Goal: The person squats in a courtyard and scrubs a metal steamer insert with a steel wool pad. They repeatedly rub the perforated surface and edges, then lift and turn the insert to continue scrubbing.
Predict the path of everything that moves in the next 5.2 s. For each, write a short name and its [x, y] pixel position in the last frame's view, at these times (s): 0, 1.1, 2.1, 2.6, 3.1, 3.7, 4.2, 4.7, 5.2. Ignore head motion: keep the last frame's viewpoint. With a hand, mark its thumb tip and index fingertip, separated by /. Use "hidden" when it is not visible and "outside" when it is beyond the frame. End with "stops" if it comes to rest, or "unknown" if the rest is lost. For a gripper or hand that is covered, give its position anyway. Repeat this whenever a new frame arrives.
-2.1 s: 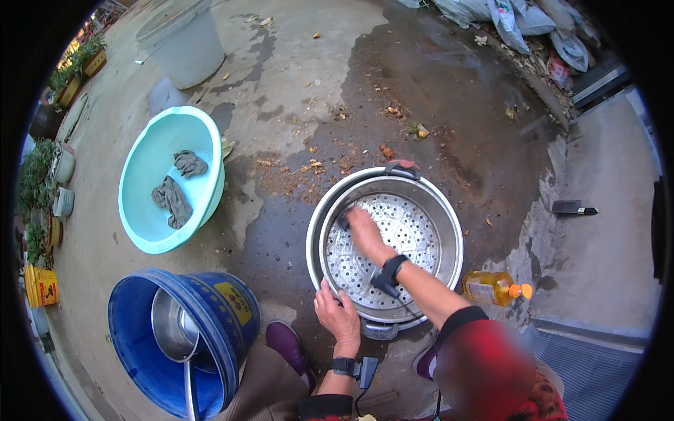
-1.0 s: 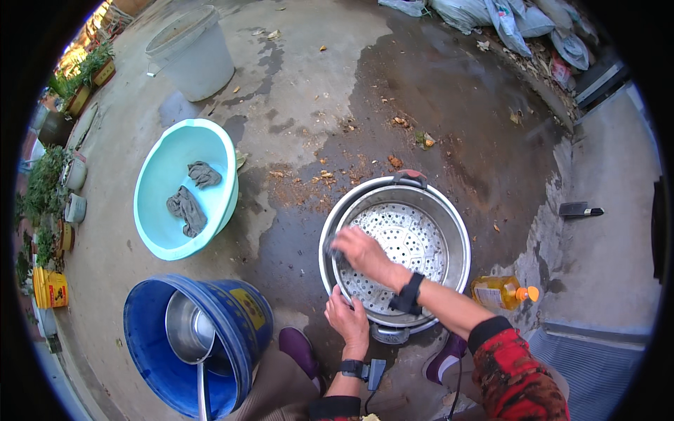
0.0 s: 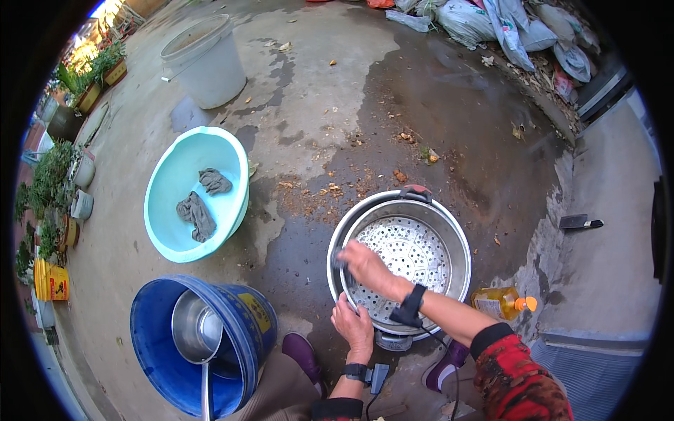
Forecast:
steel wool pad: [339, 258] [341, 285] [338, 261] [367, 274] [352, 300] [341, 270] [361, 311] [349, 289] [337, 278]
left hand: [359, 306]/[343, 293] [359, 306]/[342, 294] [329, 297]/[346, 291] [329, 291]/[345, 287] [318, 288]/[343, 291] [312, 289]/[342, 287] [315, 287]/[340, 287] [312, 287]/[338, 285] [349, 293]/[342, 284]
right hand: [353, 255]/[344, 249] [351, 279]/[342, 277] [353, 271]/[345, 269] [369, 266]/[366, 258] [359, 297]/[351, 293] [356, 277]/[348, 274] [363, 301]/[355, 301] [362, 296]/[354, 294] [351, 281]/[346, 275]

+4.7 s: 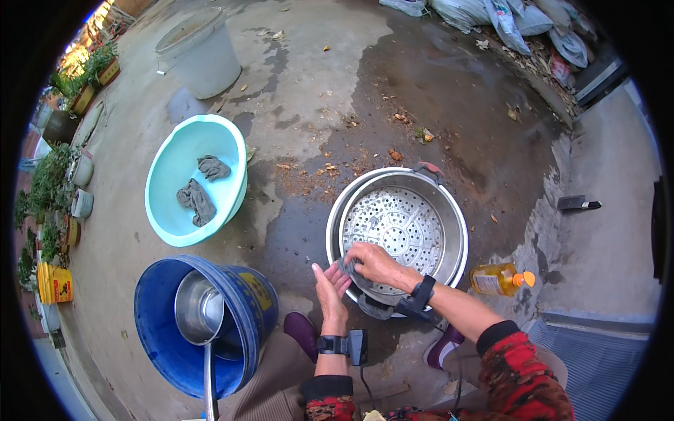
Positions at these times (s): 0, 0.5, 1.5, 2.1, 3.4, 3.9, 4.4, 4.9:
steel wool pad: [348, 265] [336, 255] [374, 179] [340, 217] [394, 178] [363, 194] [357, 208] [341, 246]
left hand: [311, 264]/[337, 262] [348, 270]/[341, 262] [354, 277]/[336, 261] [353, 278]/[335, 265] [355, 279]/[339, 266] [356, 277]/[339, 265] [353, 277]/[338, 265] [348, 276]/[334, 266]
right hand: [360, 272]/[353, 271] [349, 258]/[344, 252] [370, 198]/[367, 192] [361, 214]/[352, 206] [395, 188]/[395, 182] [371, 208]/[367, 201] [354, 213]/[354, 208] [345, 239]/[339, 234]

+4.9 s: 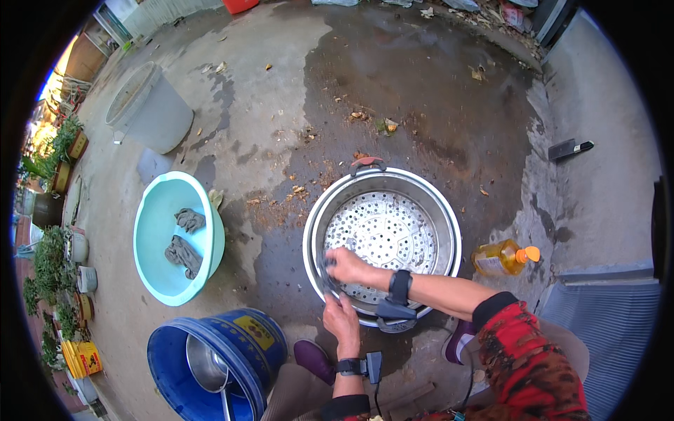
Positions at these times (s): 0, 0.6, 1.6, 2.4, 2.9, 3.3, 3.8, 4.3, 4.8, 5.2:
perforated metal steamer insert: [383, 242] [385, 243] [384, 245] [384, 243] [384, 244] [390, 247] [393, 252] stops
steel wool pad: [327, 267] [328, 225] [337, 277] [404, 248] [428, 219] [409, 250] [329, 252] [339, 221] [331, 243] [332, 193]
left hand: [343, 294]/[327, 287] [345, 295]/[328, 288] [347, 296]/[329, 288] [332, 269]/[313, 261] [335, 284]/[328, 285] [338, 276]/[326, 272] [350, 288]/[335, 280] [353, 288]/[339, 282] stops
right hand: [329, 260]/[323, 255] [328, 240]/[323, 235] [332, 265]/[324, 265] [405, 250]/[399, 240] [426, 218]/[426, 207] [410, 249]/[406, 239] [340, 255]/[326, 247] [348, 231]/[339, 222] [347, 241]/[336, 234] [340, 201]/[333, 194]

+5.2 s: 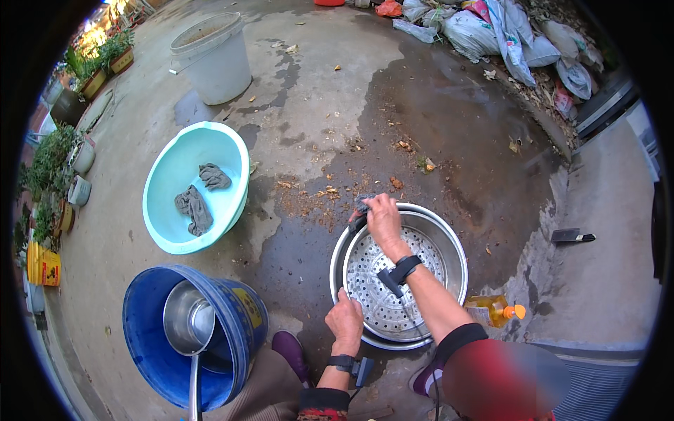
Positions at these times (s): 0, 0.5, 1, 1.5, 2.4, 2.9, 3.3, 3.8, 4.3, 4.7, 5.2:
perforated metal steamer insert: [402, 275] [406, 272] [407, 272] [416, 273] [420, 278] [413, 276] stops
steel wool pad: [364, 204] [346, 231] [345, 239] [430, 208] [398, 183] [348, 219] [392, 191] [398, 185] [404, 252] [419, 259] [409, 249]
left hand: [354, 300]/[341, 291] [359, 299]/[346, 290] [362, 292]/[348, 282] [376, 279]/[370, 261] [381, 283]/[380, 258] [369, 284]/[367, 261] [366, 286]/[363, 263] [365, 285]/[363, 263] [362, 284]/[359, 261] [360, 284]/[358, 262] [358, 287]/[354, 266]
right hand: [368, 214]/[364, 205] [356, 236]/[349, 234] [361, 235]/[352, 233] [432, 208]/[430, 201] [404, 179]/[403, 173] [362, 214]/[351, 209] [394, 191]/[394, 186] [406, 175]/[404, 170] [407, 247]/[406, 240] [421, 265]/[423, 258] [414, 255]/[412, 252]

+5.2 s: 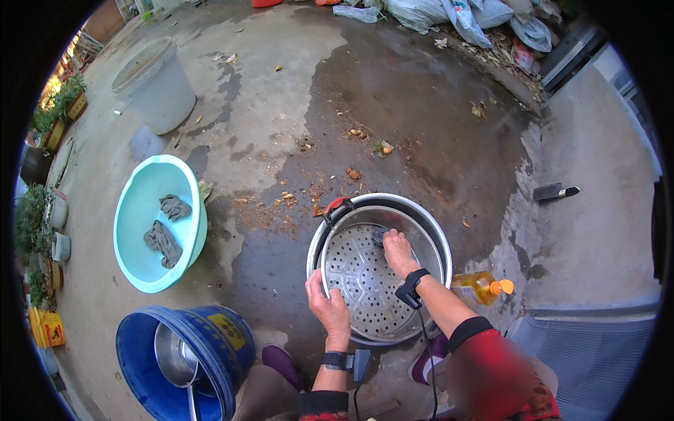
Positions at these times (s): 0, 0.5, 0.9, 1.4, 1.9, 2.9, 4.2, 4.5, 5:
steel wool pad: [381, 238] [328, 265] [327, 270] [332, 271] [347, 231] [335, 249] [333, 255] [330, 286] [331, 260]
left hand: [329, 290]/[320, 271] [325, 292]/[316, 275] [324, 292]/[315, 279] [327, 294]/[317, 283] stops
right hand: [388, 243]/[385, 240] [339, 271]/[334, 267] [340, 275]/[334, 273] [344, 272]/[340, 270] [352, 252]/[350, 248] [346, 255]/[343, 253] [339, 258]/[337, 253] [328, 273]/[324, 269] [331, 259]/[325, 257]

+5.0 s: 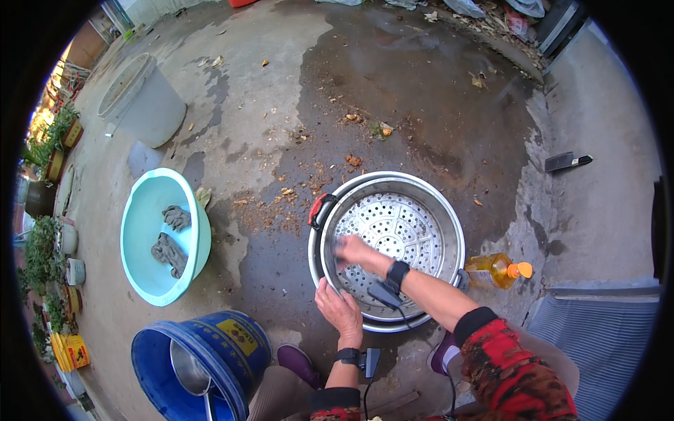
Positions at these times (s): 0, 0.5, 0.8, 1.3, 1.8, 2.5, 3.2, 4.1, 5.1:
steel wool pad: [339, 253] [318, 255] [330, 199] [316, 246] [322, 229] [320, 254] [323, 254] [330, 223] [327, 258]
right hand: [338, 252]/[333, 251] [332, 256]/[329, 249] [338, 216]/[334, 208] [333, 233]/[328, 228] [336, 233]/[331, 228] [334, 246]/[329, 244] [337, 241]/[333, 239] [343, 235]/[337, 232] [342, 250]/[334, 247]

